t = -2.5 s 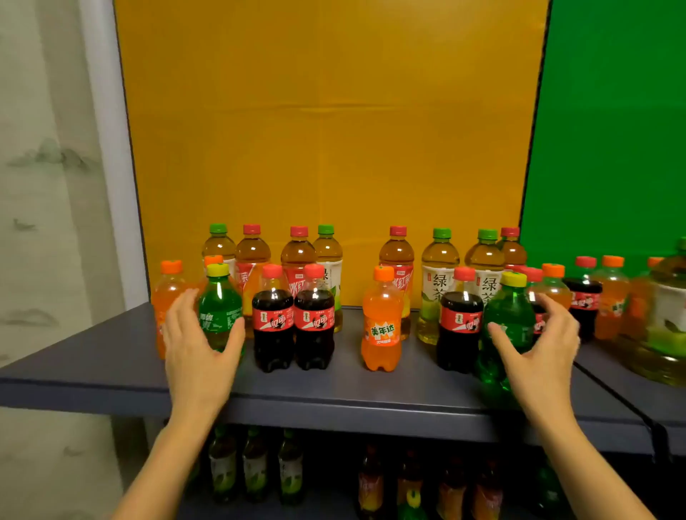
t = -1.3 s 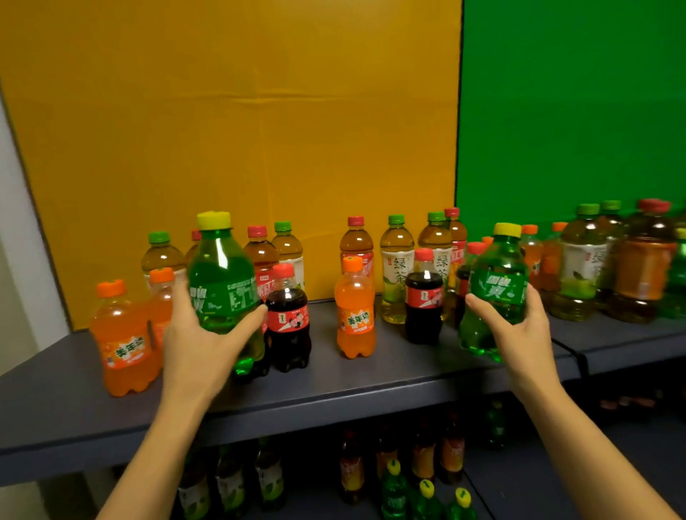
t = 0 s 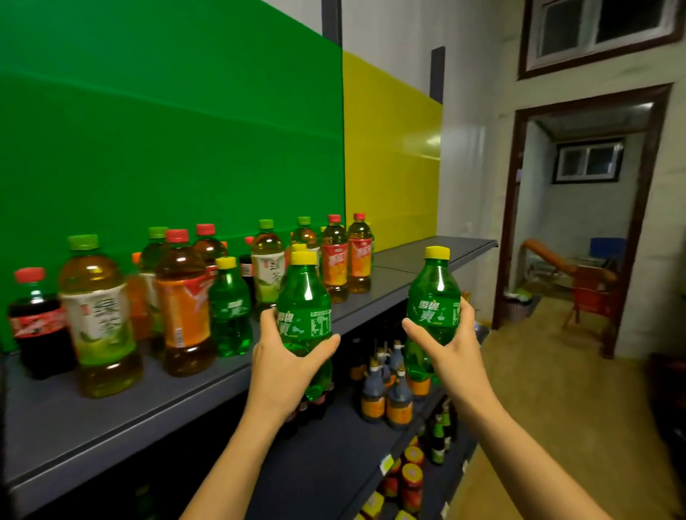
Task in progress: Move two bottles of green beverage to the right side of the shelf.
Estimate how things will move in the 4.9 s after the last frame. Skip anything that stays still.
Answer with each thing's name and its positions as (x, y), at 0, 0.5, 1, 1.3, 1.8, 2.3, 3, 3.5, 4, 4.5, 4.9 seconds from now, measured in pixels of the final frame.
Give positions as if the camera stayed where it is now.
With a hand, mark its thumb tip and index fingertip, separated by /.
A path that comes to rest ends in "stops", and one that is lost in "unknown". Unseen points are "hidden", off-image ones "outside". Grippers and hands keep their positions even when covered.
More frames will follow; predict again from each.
small green soda bottle: (304, 316) (389, 265) (394, 250) (381, 243) (367, 247) stops
small green soda bottle: (433, 311) (438, 257) (419, 238) (406, 234) (386, 244) stops
small green soda bottle: (230, 308) (230, 308) (230, 308) (230, 308) (230, 308) (230, 308) (230, 308) (230, 308) (230, 308) (239, 306) (269, 296)
small green soda bottle: hidden (295, 286) (295, 286) (295, 286) (295, 286) (295, 286) (295, 286) (295, 286) (295, 286) (293, 285) (318, 284)
left hand: (338, 336)/(301, 306) (410, 271)/(382, 253) (412, 253)/(384, 242) (397, 244)/(369, 237) (382, 250)/(355, 244) (377, 257)/(355, 248) (390, 248)/(379, 240) (325, 281)/(330, 279) (261, 311)/(215, 296) (256, 312)/(214, 305) (286, 305)/(242, 288)
right hand: (404, 321)/(441, 287) (423, 263)/(444, 244) (407, 244)/(420, 229) (399, 239)/(400, 226) (380, 251)/(380, 236) (380, 252)/(377, 240) (391, 238)/(392, 230) (367, 254)/(370, 248) (301, 294)/(309, 263) (288, 300)/(299, 272) (312, 300)/(318, 267)

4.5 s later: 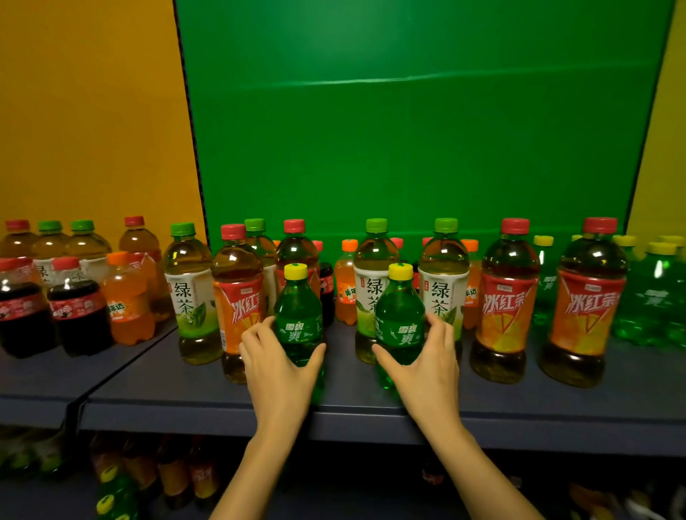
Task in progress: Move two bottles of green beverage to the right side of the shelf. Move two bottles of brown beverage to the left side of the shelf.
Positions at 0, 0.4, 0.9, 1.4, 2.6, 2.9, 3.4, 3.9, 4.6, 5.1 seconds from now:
small green soda bottle: (298, 330) (321, 333) (587, 316) (673, 308) (568, 293) (566, 293) (572, 291) stops
small green soda bottle: (400, 325) (420, 341) outside outside (627, 305) (618, 297) stops
red-capped iced tea bottle: (506, 300) (506, 300) (506, 300) (506, 300) (506, 300) (506, 300) (506, 300) (506, 300) (513, 301) (477, 313)
red-capped iced tea bottle: (584, 302) (584, 302) (584, 302) (584, 302) (584, 302) (584, 302) (584, 302) (584, 302) (618, 313) (612, 302)
left hand: (322, 345)/(273, 318) (351, 354)/(300, 309) (650, 359)/(570, 286) outside/(625, 283) (578, 323)/(543, 294) (575, 321)/(537, 294) (582, 322)/(533, 290) (562, 327)/(562, 310) (547, 326)/(498, 304) (511, 332)/(465, 293)
right hand: (373, 346)/(419, 308) (387, 366)/(434, 313) (649, 327)/outside outside (627, 334)/(654, 288) (615, 321)/(647, 289) (625, 316)/(642, 299) (575, 325)/(570, 280) (586, 339)/(591, 308) (594, 331)/(555, 291)

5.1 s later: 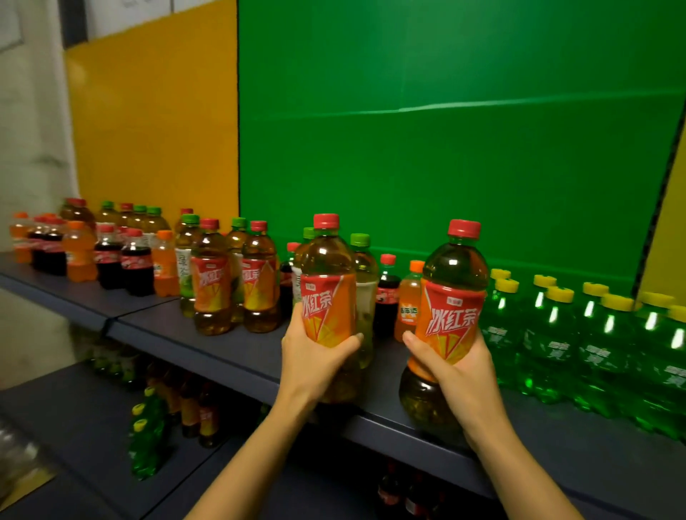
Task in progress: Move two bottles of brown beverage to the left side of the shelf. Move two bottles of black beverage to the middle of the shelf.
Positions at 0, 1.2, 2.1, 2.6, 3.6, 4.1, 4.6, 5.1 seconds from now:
red-capped iced tea bottle: (327, 309) outside outside outside (59, 240) (71, 239) (64, 237) (64, 237)
red-capped iced tea bottle: (448, 327) (23, 277) (7, 238) (34, 234) (70, 243) (80, 242) stops
left hand: (364, 334)/(327, 292) outside outside outside (59, 248)/(64, 233) (74, 245)/(71, 228) (82, 257)/(79, 228) (115, 266)/(112, 238)
right hand: (402, 342)/(427, 312) (1, 290)/(44, 276) outside/(28, 236) (25, 241)/(56, 235) (57, 253)/(85, 241) (64, 250)/(90, 241) (116, 253)/(135, 238) (119, 257)/(136, 242)

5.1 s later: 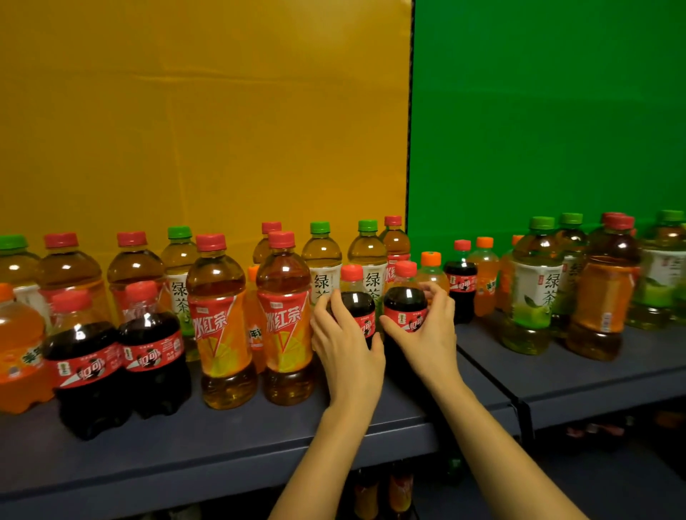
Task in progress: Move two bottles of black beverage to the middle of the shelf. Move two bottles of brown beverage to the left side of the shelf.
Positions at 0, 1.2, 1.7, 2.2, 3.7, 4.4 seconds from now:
small cola bottle: (353, 313) (610, 317) (677, 316) (653, 302) (640, 303) (640, 303)
small cola bottle: (405, 314) outside outside outside outside outside
red-capped iced tea bottle: (605, 287) (605, 287) (605, 287) (605, 287) (599, 284) (626, 214)
red-capped iced tea bottle: hidden (625, 249) (625, 249) (625, 249) (626, 258) outside
left hand: (381, 334)/(337, 289) (657, 329)/(609, 285) outside/(676, 284) outside/(628, 269) (625, 286)/(582, 269) (655, 222)/(605, 196)
right hand: (380, 316)/(415, 281) (668, 305)/outside (682, 297)/outside (669, 286)/(665, 265) (616, 264)/(592, 242) outside

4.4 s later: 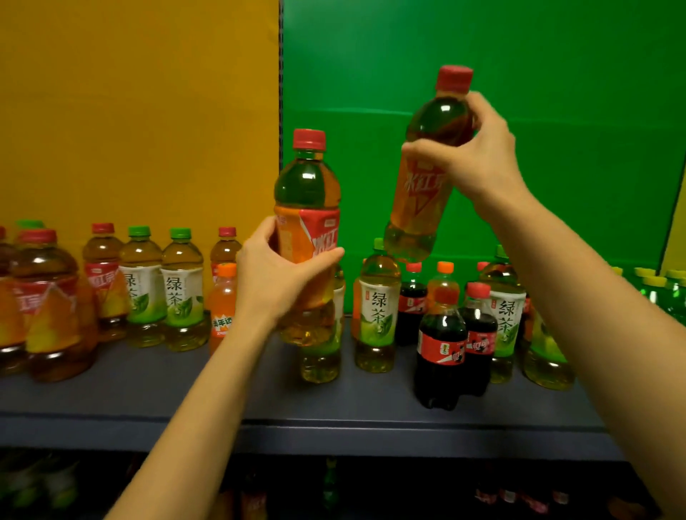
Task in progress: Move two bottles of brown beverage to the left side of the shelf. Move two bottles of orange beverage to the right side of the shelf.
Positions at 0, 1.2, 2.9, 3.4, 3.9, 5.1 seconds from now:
red-capped iced tea bottle: (6, 311) (6, 311) (13, 300) (29, 305) (49, 306) (51, 307)
red-capped iced tea bottle: (50, 306) (50, 306) (50, 306) (74, 305) (95, 304) (108, 306)
red-capped iced tea bottle: (308, 238) (118, 325) (148, 315) stops
red-capped iced tea bottle: (429, 166) (179, 284) (205, 268) stops
small orange soda bottle: (223, 306) (223, 306) hidden (18, 311) (21, 315) outside
small orange soda bottle: hidden hidden (24, 298) (24, 298) (24, 298) outside
left hand: (345, 249)/(309, 218) (124, 339)/(119, 293) (18, 336)/(1, 309) (27, 345)/(15, 315) (24, 326)/(53, 311) outside
right hand: (403, 142)/(429, 108) (142, 278)/(177, 245) unknown

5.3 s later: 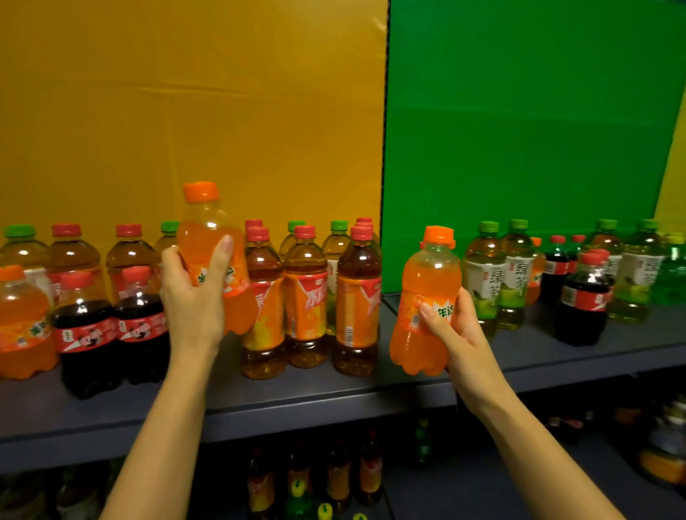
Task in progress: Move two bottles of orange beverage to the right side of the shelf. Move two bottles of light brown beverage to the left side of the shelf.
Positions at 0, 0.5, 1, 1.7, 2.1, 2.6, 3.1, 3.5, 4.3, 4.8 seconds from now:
small orange soda bottle: (428, 301) outside outside outside outside outside outside outside outside hidden
small orange soda bottle: (214, 259) (481, 314) (672, 329) outside outside outside (677, 278) outside outside hidden
green tea bottle with white label: (638, 271) (638, 271) (638, 271) (638, 271) (638, 271) (638, 271) (638, 271) (638, 271) outside outside
green tea bottle with white label: (606, 252) (606, 252) (606, 252) (606, 252) (606, 252) (606, 252) (606, 252) (606, 252) (606, 252) (620, 269)
left hand: (226, 235)/(212, 242) (485, 280)/(470, 276) outside/(651, 300) outside outside outside/(683, 268) outside/(642, 265) outside (609, 239)/(584, 224) (624, 259)/(598, 244)
right hand: (423, 309)/(428, 275) (631, 325)/(606, 302) outside outside (644, 280)/(652, 259) (673, 255)/(651, 248) outside (644, 268)/(656, 230) (685, 276)/(676, 243) outside/(683, 244)

